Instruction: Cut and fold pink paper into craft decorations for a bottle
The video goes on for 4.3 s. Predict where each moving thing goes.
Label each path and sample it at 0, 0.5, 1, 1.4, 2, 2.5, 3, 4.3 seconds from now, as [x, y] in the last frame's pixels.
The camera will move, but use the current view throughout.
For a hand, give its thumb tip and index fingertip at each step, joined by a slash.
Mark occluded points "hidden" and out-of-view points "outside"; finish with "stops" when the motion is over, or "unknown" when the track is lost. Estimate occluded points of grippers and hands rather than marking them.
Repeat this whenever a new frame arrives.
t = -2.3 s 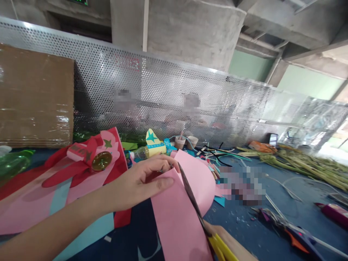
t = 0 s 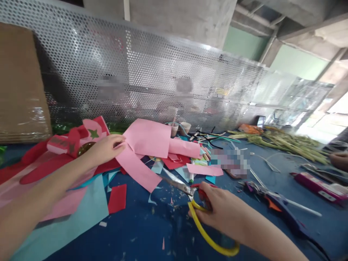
scissors with red and yellow handles: [191, 194] [202, 203] [202, 203] [202, 203] [206, 207] [243, 209] [237, 194] [234, 193]
long wide pink paper strip: [137, 168] [137, 162] [171, 222] [173, 222] [178, 224] [180, 217] [182, 216] [203, 242]
short pink paper offcut: [205, 170] [205, 170] [202, 146] [200, 131] [203, 143] stops
white marker with green end: [191, 176] [191, 176] [191, 176] [191, 176] [191, 176] [191, 176] [191, 176] [179, 184]
left hand: [129, 144]/[127, 146] [140, 129]/[133, 136] [177, 191]/[173, 200] [174, 193]/[179, 195] [172, 193]/[180, 195] [173, 191]/[180, 192] [176, 187]/[181, 188] [193, 252]/[200, 234]
right hand: [195, 210]/[199, 203] [210, 201]/[208, 193] unknown

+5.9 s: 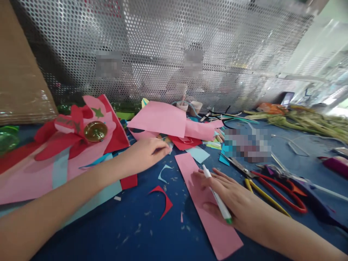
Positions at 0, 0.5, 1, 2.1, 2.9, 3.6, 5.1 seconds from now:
long wide pink paper strip: [206, 204] [205, 203] [205, 200] [195, 180] [216, 210] [224, 232] [222, 232]
white marker with green end: [217, 195] [217, 192] [221, 189] [218, 183] [252, 166] [228, 169] [222, 160]
curved red paper scrap: [165, 200] [159, 187] [153, 182] hidden hidden hidden hidden
left hand: [171, 154]/[170, 154] [154, 177]/[161, 183] [154, 171]/[159, 166] [202, 108]/[200, 104] [206, 232]/[201, 194] [209, 243]/[221, 236] [211, 247]/[222, 237]
right hand: [204, 202]/[195, 180] [204, 199]/[195, 180] [207, 197]/[198, 181] [203, 198]/[197, 190] [231, 153]/[230, 169] [213, 158]/[221, 165] [209, 147]/[207, 154]

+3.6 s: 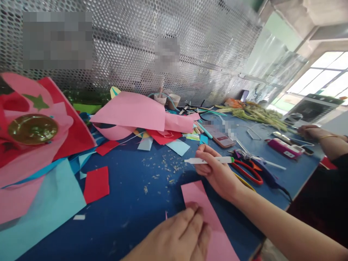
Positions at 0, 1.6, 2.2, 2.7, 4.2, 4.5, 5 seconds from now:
long wide pink paper strip: [210, 223] [208, 224] [200, 220] [202, 216] [196, 210] stops
white marker with green end: [210, 160] [205, 152] [201, 152] [208, 157] [189, 169] stops
left hand: [197, 241]/[207, 228] [200, 245]/[208, 229] [195, 241]/[194, 213] [195, 245]/[186, 196] [176, 224]/[189, 199] stops
right hand: [196, 151]/[203, 157] [191, 140]/[189, 147] [191, 142]/[186, 151] [190, 151]/[195, 152] [174, 164]/[188, 170] stops

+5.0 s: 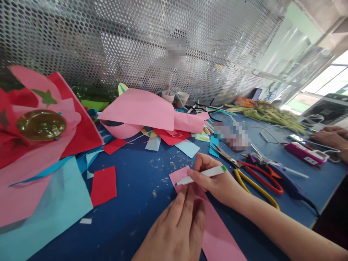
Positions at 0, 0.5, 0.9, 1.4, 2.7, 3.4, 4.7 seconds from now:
long wide pink paper strip: [210, 220] [211, 220] [211, 221] [212, 223] [211, 220] [210, 216] [219, 211]
white marker with green end: [202, 175] [207, 168] [214, 162] [210, 165] [207, 173] [209, 169] [213, 177]
left hand: [191, 233]/[202, 206] [189, 233]/[202, 207] [191, 234]/[203, 204] [204, 255]/[203, 205] [201, 245]/[203, 209] [195, 231]/[203, 209] [215, 260]/[222, 236]
right hand: [185, 169]/[200, 175] [191, 161]/[206, 169] [199, 156]/[211, 164] [196, 158]/[208, 165] [191, 168]/[205, 174] [196, 160]/[207, 168] [212, 194]/[199, 184]

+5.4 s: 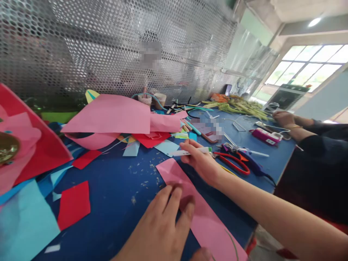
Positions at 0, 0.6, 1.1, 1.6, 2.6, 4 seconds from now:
white marker with green end: [190, 152] [182, 162] [181, 162] [181, 164] [180, 164] [194, 157]
left hand: [200, 247]/[192, 201] [197, 248]/[190, 193] [195, 248]/[192, 192] [195, 246]/[190, 194] [195, 246]/[191, 193] [194, 242]/[191, 192]
right hand: [179, 144]/[186, 151] [169, 158]/[181, 162] [167, 159]/[180, 163] [167, 161]/[179, 164] [167, 160]/[179, 164] [181, 153]/[192, 157]

